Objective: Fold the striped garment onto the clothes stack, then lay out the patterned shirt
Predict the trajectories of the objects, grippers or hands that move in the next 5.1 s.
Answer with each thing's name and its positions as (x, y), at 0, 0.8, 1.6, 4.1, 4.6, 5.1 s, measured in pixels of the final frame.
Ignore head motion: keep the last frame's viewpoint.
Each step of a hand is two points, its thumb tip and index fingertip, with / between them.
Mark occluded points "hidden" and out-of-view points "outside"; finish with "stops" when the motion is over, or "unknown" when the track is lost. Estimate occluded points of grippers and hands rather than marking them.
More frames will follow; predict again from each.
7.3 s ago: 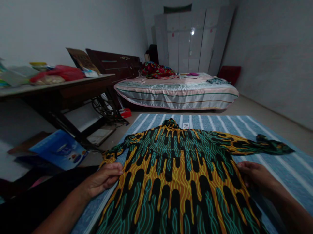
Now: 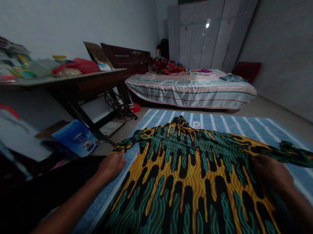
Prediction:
green and yellow patterned shirt: (185, 175) (186, 173) (186, 173) (186, 188) (184, 186) (186, 183)
right hand: (252, 158)/(253, 163) (251, 157)/(252, 163) (254, 159)/(252, 162) (278, 218)/(273, 223) (277, 217)/(273, 223) (280, 217)/(276, 222)

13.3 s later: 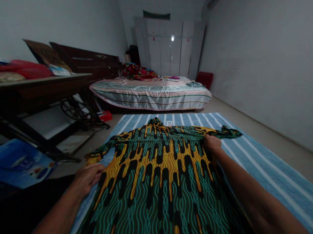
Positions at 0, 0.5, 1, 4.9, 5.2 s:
green and yellow patterned shirt: (157, 164) (158, 164) (159, 162) (166, 177) (166, 176)
left hand: (105, 169)/(104, 166) (106, 168)/(103, 165) (108, 168)/(104, 164) outside outside
right hand: (207, 138)/(207, 139) (208, 139)/(208, 140) (217, 157)/(220, 160) outside outside

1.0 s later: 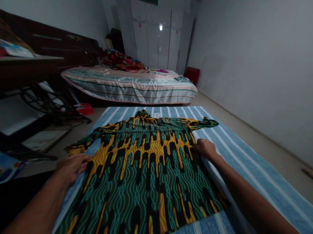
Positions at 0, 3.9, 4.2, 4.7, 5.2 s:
green and yellow patterned shirt: (146, 152) (154, 154) stops
left hand: (92, 160)/(87, 157) outside (79, 232)/(77, 228) outside outside
right hand: (196, 144)/(199, 146) (229, 202)/(233, 208) (229, 203)/(234, 209) (228, 203)/(235, 210) (202, 220)/(202, 222)

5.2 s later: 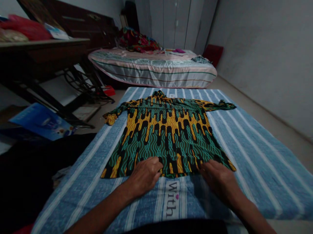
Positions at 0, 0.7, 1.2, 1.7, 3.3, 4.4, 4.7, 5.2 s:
left hand: (158, 172)/(159, 174) (154, 177)/(158, 179) (164, 161)/(166, 163) (176, 167)/(178, 149) (190, 130)/(191, 120) (188, 125)/(192, 123) stops
right hand: (204, 169)/(203, 172) (188, 174)/(184, 179) (188, 167)/(188, 172) (200, 152)/(206, 142) unknown

